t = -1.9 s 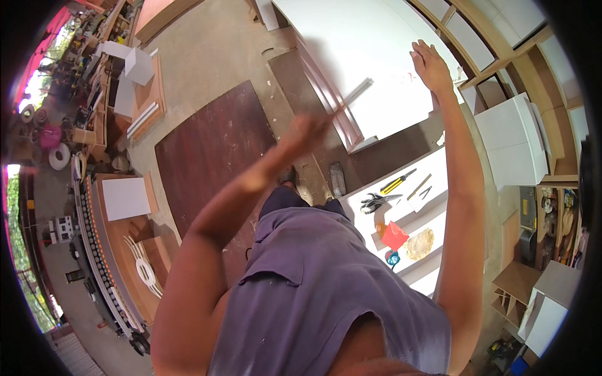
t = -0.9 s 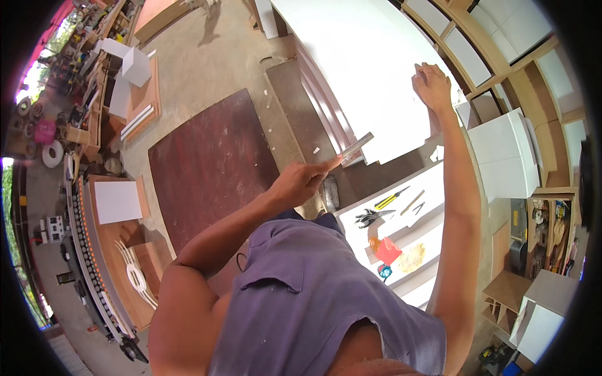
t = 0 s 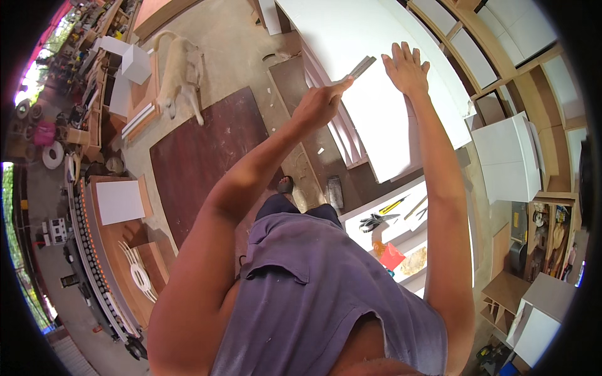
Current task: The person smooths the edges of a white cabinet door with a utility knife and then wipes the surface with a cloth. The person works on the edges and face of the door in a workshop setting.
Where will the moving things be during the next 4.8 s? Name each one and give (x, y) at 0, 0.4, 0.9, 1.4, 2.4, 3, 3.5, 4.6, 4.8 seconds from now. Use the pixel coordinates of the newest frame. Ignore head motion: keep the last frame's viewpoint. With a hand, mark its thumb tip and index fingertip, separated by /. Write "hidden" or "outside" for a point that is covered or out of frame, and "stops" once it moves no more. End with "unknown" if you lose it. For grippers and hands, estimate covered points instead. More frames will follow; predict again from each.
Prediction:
metal file with black and yellow handle: (348, 80) (340, 97) (339, 127) (337, 66) (336, 95) (341, 132) (324, 49) (319, 43) (345, 130)
left hand: (335, 99)/(349, 84) (325, 144)/(345, 130) (315, 142)/(338, 123) (325, 88)/(338, 70) (313, 107)/(330, 94) (314, 121)/(332, 106) (308, 70)/(325, 54) (315, 70)/(310, 77) (314, 107)/(327, 94)
right hand: (387, 58)/(398, 45) (387, 60)/(399, 46) (392, 54)/(400, 42) (383, 47)/(388, 35) (384, 53)/(389, 41) (381, 32)/(383, 23) (369, 26)/(369, 19) (368, 28)/(369, 21) (371, 31)/(372, 24)

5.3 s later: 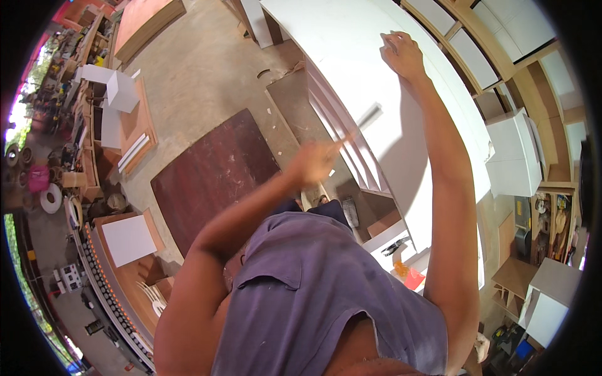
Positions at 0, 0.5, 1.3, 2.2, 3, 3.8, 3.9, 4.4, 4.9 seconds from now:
metal file with black and yellow handle: (352, 133) (354, 169) (342, 119) (344, 96) (322, 112) (341, 132) (313, 59) (305, 61) (325, 119)
left hand: (332, 155)/(349, 137) (336, 167)/(349, 151) (323, 127)/(335, 110) (323, 136)/(343, 114) (303, 114)/(318, 95) (308, 106)/(324, 91) (302, 81)/(312, 69) (290, 79)/(306, 61) (305, 114)/(323, 91)
right hand: (386, 48)/(385, 36) (379, 43)/(377, 32) (377, 48)/(376, 37) (360, 28)/(360, 17) (360, 27)/(357, 16) (359, 28)/(356, 17) (355, 25)/(352, 16) (354, 21)/(357, 15) (348, 19)/(345, 8)

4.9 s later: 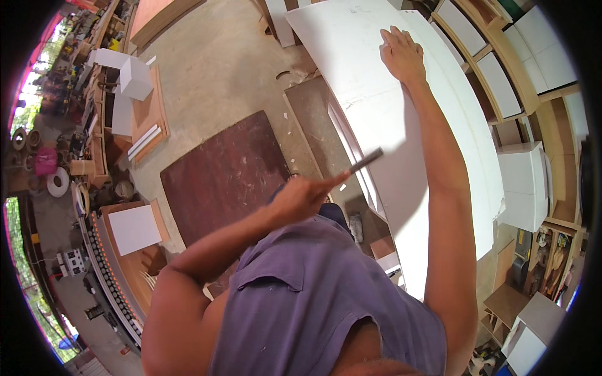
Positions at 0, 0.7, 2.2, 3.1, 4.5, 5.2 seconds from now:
metal file with black and yellow handle: (349, 172) (338, 109) (341, 99) (320, 100) (316, 63) (298, 21)
left hand: (328, 160)/(351, 141) (317, 126)/(335, 106) (323, 122)/(341, 101) (301, 115)/(321, 96) (296, 84)/(312, 66) (287, 42)/(299, 25)
right hand: (387, 44)/(385, 29) (381, 40)/(383, 25) (383, 43)/(386, 28) (372, 17)/(371, 5) (357, 6)/outside (345, 5)/outside

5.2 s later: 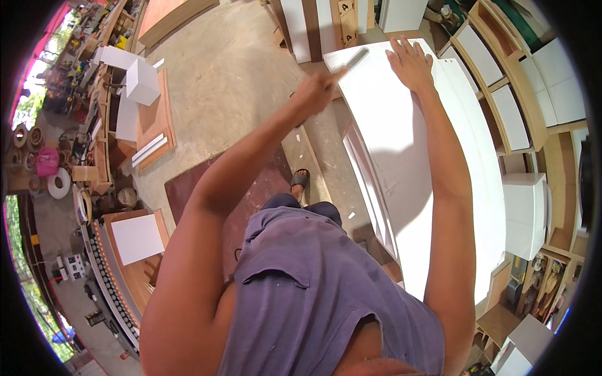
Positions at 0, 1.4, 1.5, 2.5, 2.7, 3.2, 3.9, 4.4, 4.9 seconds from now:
metal file with black and yellow handle: (342, 70) (343, 85) (332, 69) (337, 76) (332, 68) (332, 66) (330, 59) (331, 59) (346, 103)
left hand: (328, 95)/(342, 74) (322, 120)/(344, 103) (323, 110)/(339, 91) (315, 90)/(336, 78) (312, 86)/(332, 73) (319, 74)/(337, 59) (317, 69)/(334, 56) (318, 73)/(337, 55) (326, 108)/(345, 91)
right hand: (391, 54)/(395, 40) (389, 51)/(393, 38) (387, 49)/(391, 38) (382, 52)/(387, 50) stops

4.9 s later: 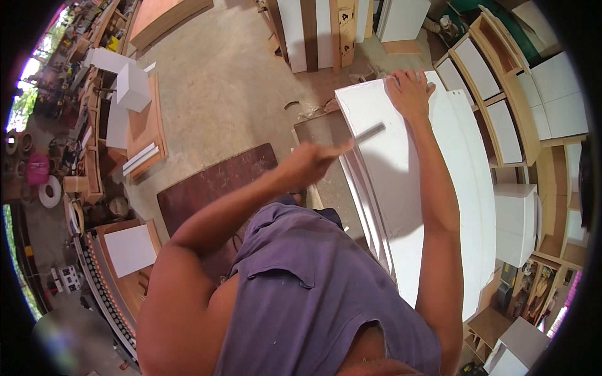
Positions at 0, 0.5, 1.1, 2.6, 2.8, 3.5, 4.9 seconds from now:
metal file with black and yellow handle: (352, 143) (338, 87) (327, 80) (320, 104) (322, 104) (327, 101) (337, 88)
left hand: (330, 147)/(351, 129) (322, 116)/(335, 97) (319, 90)/(334, 73) (311, 105)/(332, 98) (319, 104)/(338, 99) (308, 113)/(330, 97) (318, 101)/(341, 87)
right hand: (391, 79)/(395, 76) (388, 75)/(392, 72) (390, 87)/(396, 76) (376, 68)/(386, 72) (376, 67)/(386, 70) (379, 63)/(392, 66) (381, 64)/(395, 67)

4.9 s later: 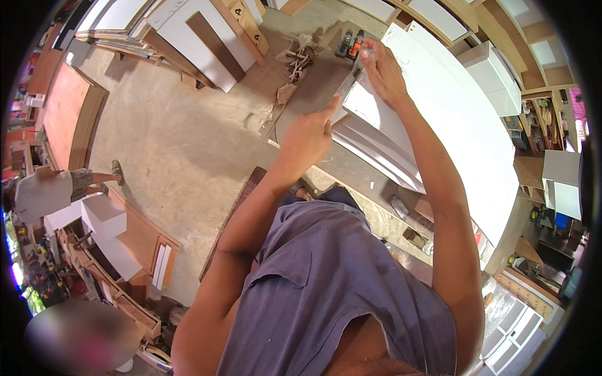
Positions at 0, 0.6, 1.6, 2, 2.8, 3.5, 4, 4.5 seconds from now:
metal file with black and yellow handle: (337, 100) (338, 108) (341, 107) (342, 98) (267, 123) (366, 218) (449, 242) (425, 233)
left hand: (328, 122)/(339, 96) (332, 116)/(339, 97) (330, 128)/(343, 102) (330, 117)/(341, 95) (267, 124)/(266, 109) (375, 216)/(380, 203) (450, 247)/(448, 244) (424, 238)/(425, 232)
right hand: (362, 52)/(367, 43) (361, 53)/(368, 41) (368, 50)/(372, 40) (368, 49)/(371, 39) (332, 114)/(346, 80) (477, 253)/(484, 248) (399, 294)/(398, 294) (481, 247)/(492, 238)

